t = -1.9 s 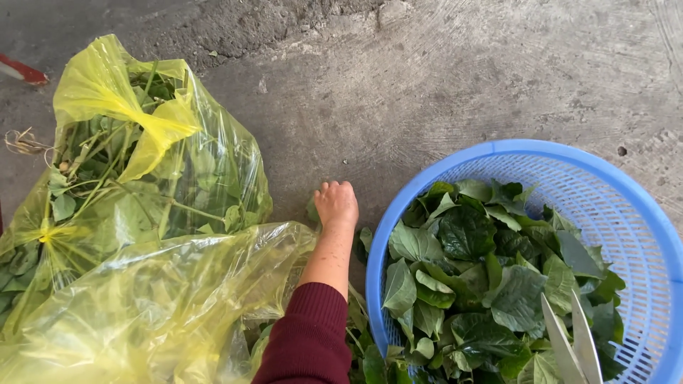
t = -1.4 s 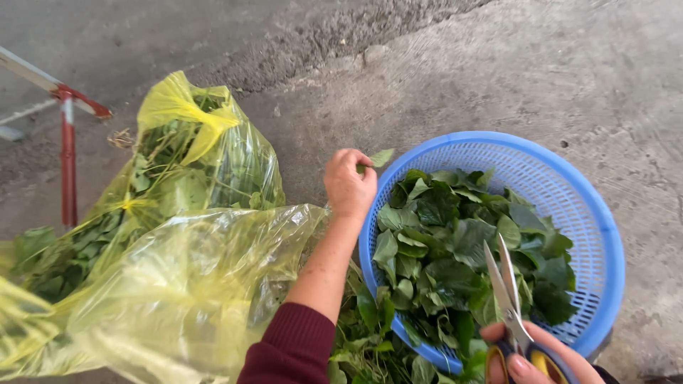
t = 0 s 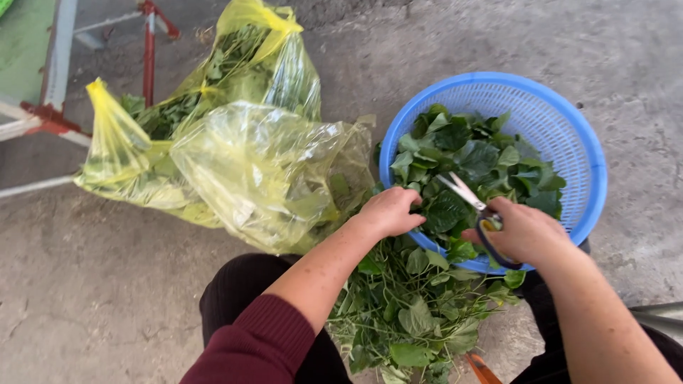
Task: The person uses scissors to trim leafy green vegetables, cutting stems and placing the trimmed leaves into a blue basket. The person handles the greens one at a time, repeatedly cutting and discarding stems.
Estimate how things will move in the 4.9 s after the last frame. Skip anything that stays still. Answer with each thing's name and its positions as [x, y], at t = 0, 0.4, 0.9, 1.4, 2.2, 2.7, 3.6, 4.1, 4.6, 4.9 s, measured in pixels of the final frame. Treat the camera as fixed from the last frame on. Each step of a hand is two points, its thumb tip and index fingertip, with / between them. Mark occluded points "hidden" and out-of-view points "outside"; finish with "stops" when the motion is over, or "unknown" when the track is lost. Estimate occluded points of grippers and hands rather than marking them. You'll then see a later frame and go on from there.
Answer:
scissors with blue and yellow handles: [482, 211] [493, 215] [500, 213] [493, 212] [512, 201] [537, 213] [504, 215] [478, 201] [496, 198] [518, 184]
leafy green sprig: hidden hidden hidden hidden [371, 225] [394, 185] [454, 97] [476, 113] [471, 106] [494, 131]
left hand: [423, 219]/[418, 202] [421, 230]/[416, 212] [382, 231]/[368, 213] [374, 266]/[369, 268] [399, 261]/[377, 242] [415, 216]/[413, 220] [444, 137]/[445, 139] [449, 138]/[456, 133] [461, 133]/[460, 134] [478, 154]/[478, 149]
right hand: [457, 240]/[481, 218] [472, 232]/[498, 228] [480, 226]/[503, 221] [477, 227]/[501, 225] [493, 219]/[515, 220] [514, 232]/[535, 226] [507, 213]/[479, 233] [478, 190]/[455, 217] [488, 189]/[470, 208] [508, 175]/[491, 190]

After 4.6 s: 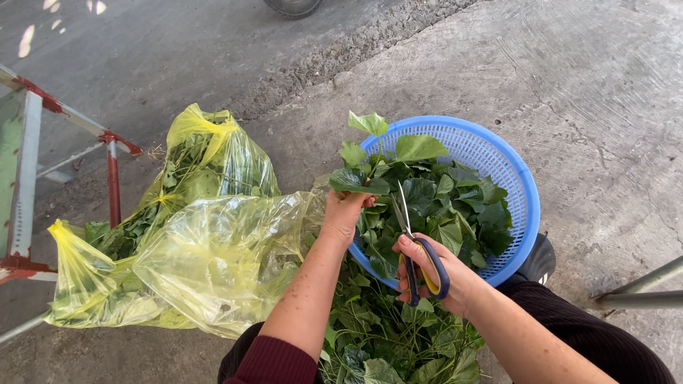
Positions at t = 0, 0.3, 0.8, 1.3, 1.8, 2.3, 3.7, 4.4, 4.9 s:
scissors with blue and yellow handles: [410, 238] [427, 220] [429, 222] [425, 221] [404, 237] [419, 229] [432, 223] [429, 223] [428, 230]
leafy green sprig: [376, 162] [401, 177] [388, 174] [368, 178] [360, 172] [375, 178] [391, 205] [362, 204] hidden
left hand: [376, 186]/[376, 186] [395, 199]/[395, 195] [390, 197]/[388, 190] [383, 203]/[381, 190] [365, 190]/[353, 159] [376, 204]/[355, 150] [370, 229]/[372, 170] [352, 226]/[344, 166] [389, 315]/[406, 284]
right hand: [397, 233]/[394, 251] [413, 216]/[410, 230] [412, 221]/[414, 233] [406, 224]/[410, 230] [394, 236]/[394, 257] [404, 234]/[411, 241] [413, 229]/[422, 237] [407, 239]/[432, 227] [412, 250]/[434, 235]

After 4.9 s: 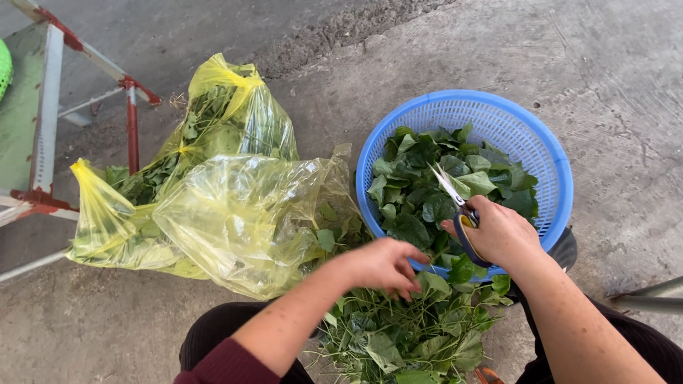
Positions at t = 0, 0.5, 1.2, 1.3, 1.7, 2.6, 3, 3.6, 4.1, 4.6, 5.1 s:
scissors with blue and yellow handles: [461, 207] [459, 207] [457, 208] [458, 210] [455, 219] [442, 214] [452, 211] [424, 222] [432, 221] [442, 217] [460, 206]
crumpled, nearly empty yellow plastic bag: [249, 221] [249, 221] [241, 205] [241, 204] [251, 212] [256, 221] stops
small leafy green cutting: hidden hidden hidden hidden hidden [382, 242] [387, 245] [360, 222] [360, 222] hidden hidden
bunch of tangled green vines: [341, 240] [341, 240] [341, 240] [341, 240] [341, 240] [341, 240] [341, 240] [341, 240] [349, 251] [365, 293] [378, 273]
left hand: [410, 288]/[429, 259] [461, 370]/[463, 356] [264, 225]/[261, 236] [254, 238]/[262, 256] [323, 258]/[323, 266] [358, 230]/[355, 234] [407, 288]/[402, 273] [334, 273]/[318, 264] [362, 283]/[342, 277] [341, 289]/[338, 274] [345, 270]/[339, 255]
right hand: [442, 225]/[464, 213] [439, 222]/[466, 218] [437, 224]/[463, 223] [438, 226]/[464, 223] [439, 235]/[464, 233] [428, 232]/[448, 229] [434, 233]/[454, 226] [411, 241]/[432, 233] [420, 243]/[444, 240] [430, 242]/[453, 230] [447, 230]/[467, 221]

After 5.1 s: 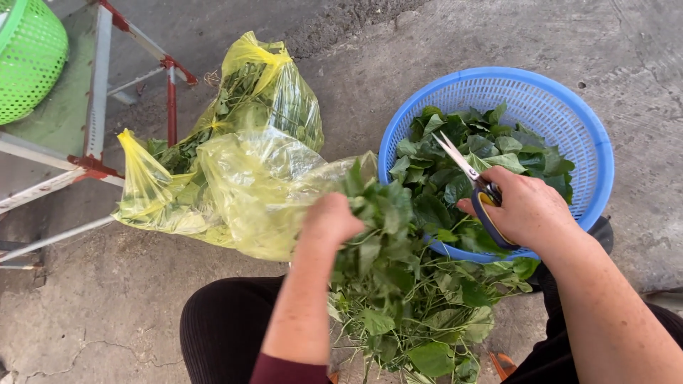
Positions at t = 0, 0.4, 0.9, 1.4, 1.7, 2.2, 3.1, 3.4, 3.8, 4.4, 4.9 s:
scissors with blue and yellow handles: [476, 180] [501, 169] [498, 170] [492, 174] [480, 180] [471, 184] [481, 186] [478, 182] [489, 177] [473, 184] [474, 185]
crumpled, nearly empty yellow plastic bag: [272, 190] [335, 190] [302, 185] [297, 188] [292, 186] [294, 178] stops
bunch of tangled green vines: [379, 229] [470, 236] [410, 190] [370, 210] [364, 214] [369, 201] [360, 208] stops
long vine with large green leaves: hidden hidden hidden hidden hidden hidden hidden [376, 200] [399, 177] [404, 135] [455, 145]
left hand: [356, 238]/[351, 224] [523, 277]/[490, 231] [396, 198]/[391, 192] [380, 221]/[379, 253] [381, 242]/[361, 244] [393, 227]/[387, 230] [400, 220]/[397, 217] [376, 216]/[384, 228] [372, 191]/[374, 190] [382, 159]/[382, 157] [429, 161]/[430, 160]
right hand: [460, 204]/[483, 196] [483, 191]/[509, 180] [476, 192]/[507, 192] [471, 195]/[500, 189] [463, 202]/[487, 196] [455, 204]/[483, 200] [466, 205]/[488, 198] [461, 202]/[483, 197] [470, 201]/[490, 187] [466, 187]/[463, 193] [463, 181]/[453, 204]

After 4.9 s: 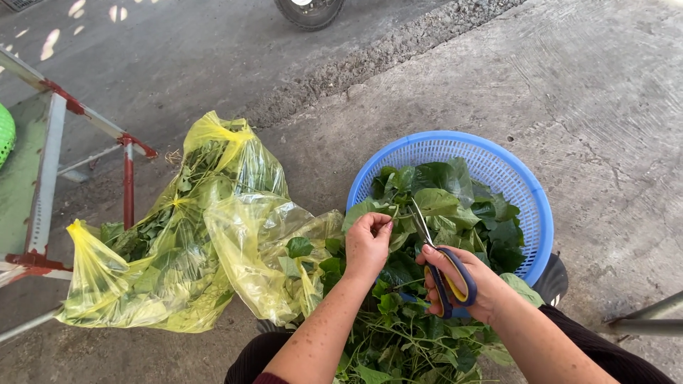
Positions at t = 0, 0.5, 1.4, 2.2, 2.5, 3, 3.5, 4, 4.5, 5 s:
scissors with blue and yellow handles: [432, 247] [434, 250] [438, 259] [431, 241] [435, 243] [415, 260] [428, 260] [463, 256] [552, 214] [593, 202]
long vine with large green leaves: [411, 208] [394, 206] [419, 189] [426, 204] [416, 202] [405, 197] [390, 197] hidden hidden hidden
left hand: [390, 224]/[390, 223] [368, 211]/[370, 211] [389, 202]/[390, 200] [388, 208]/[393, 207] [391, 211]/[395, 209] [387, 205]/[392, 205] [383, 203]/[389, 203] [397, 252]/[397, 251] [428, 289]/[425, 290] [486, 274]/[474, 281]
right hand: [422, 246]/[416, 267] [423, 252]/[426, 271] [420, 263]/[428, 281] [444, 229]/[411, 251] [435, 233]/[417, 252] [416, 249]/[401, 277] [416, 253]/[413, 274] [466, 235]/[464, 247] [537, 204]/[532, 218] [585, 187]/[564, 199]

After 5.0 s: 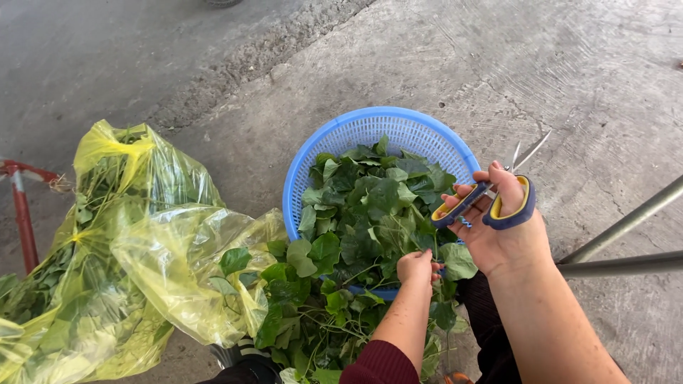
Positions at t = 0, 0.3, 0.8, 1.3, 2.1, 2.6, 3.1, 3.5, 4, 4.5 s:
scissors with blue and yellow handles: [505, 176] [496, 175] [360, 257] [358, 260] [376, 234] [378, 238] [378, 232] [392, 210] [423, 191] [427, 187]
thin vine with light green leaves: [418, 235] [385, 205] [272, 177] [310, 180] [323, 212] [319, 232] [302, 258] hidden hidden hidden
small cluster of green leaves: [313, 254] [313, 254] [313, 254] [313, 254] [313, 254] [313, 254] [313, 254] [313, 254] [341, 227] [362, 201]
left hand: [429, 250]/[421, 257] [416, 240]/[414, 244] [283, 226]/[286, 227] [305, 218]/[304, 224] [306, 246]/[304, 244] [297, 260]/[296, 257] [300, 247]/[297, 246] [345, 375]/[322, 381] [322, 252]/[325, 242] [377, 267]/[373, 269]
right hand: [496, 162]/[479, 176] [491, 165]/[474, 178] [354, 267]/[348, 278] [341, 269]/[348, 265] [362, 245]/[369, 243] [360, 254]/[368, 252] [360, 244]/[369, 248] [375, 221]/[382, 227] [401, 196]/[408, 198] [409, 194]/[414, 198]

